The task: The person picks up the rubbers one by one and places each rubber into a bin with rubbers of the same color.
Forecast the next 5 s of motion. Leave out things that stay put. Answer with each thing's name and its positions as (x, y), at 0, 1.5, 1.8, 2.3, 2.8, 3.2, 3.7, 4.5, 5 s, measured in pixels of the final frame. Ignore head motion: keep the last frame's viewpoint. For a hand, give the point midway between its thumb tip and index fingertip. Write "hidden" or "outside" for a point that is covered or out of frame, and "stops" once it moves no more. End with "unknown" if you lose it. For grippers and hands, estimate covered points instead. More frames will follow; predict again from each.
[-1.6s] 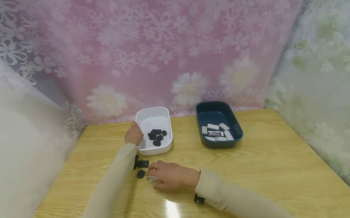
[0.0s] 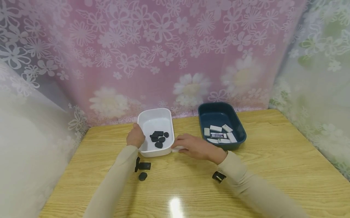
white rectangular rubber: (176, 149) (219, 126) stops
left hand: (143, 131) (143, 131) (143, 131) (143, 130) (143, 130) (143, 130) (142, 128) (133, 145) (148, 170)
right hand: (180, 151) (218, 125) (208, 119) (180, 119) (178, 117) (173, 118) stops

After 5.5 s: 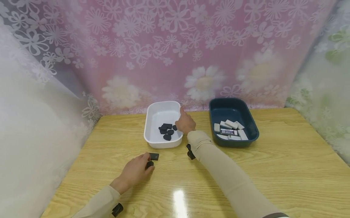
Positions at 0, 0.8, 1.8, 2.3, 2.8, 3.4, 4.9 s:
black rounded rubber: (150, 164) (151, 136) (161, 136) stops
black rectangular rubber: (154, 156) (154, 156) (154, 156) (154, 156) (154, 156) (154, 156) (157, 118)
left hand: (156, 164) (157, 138) (164, 137) (161, 133) (154, 154) (160, 157) (161, 120)

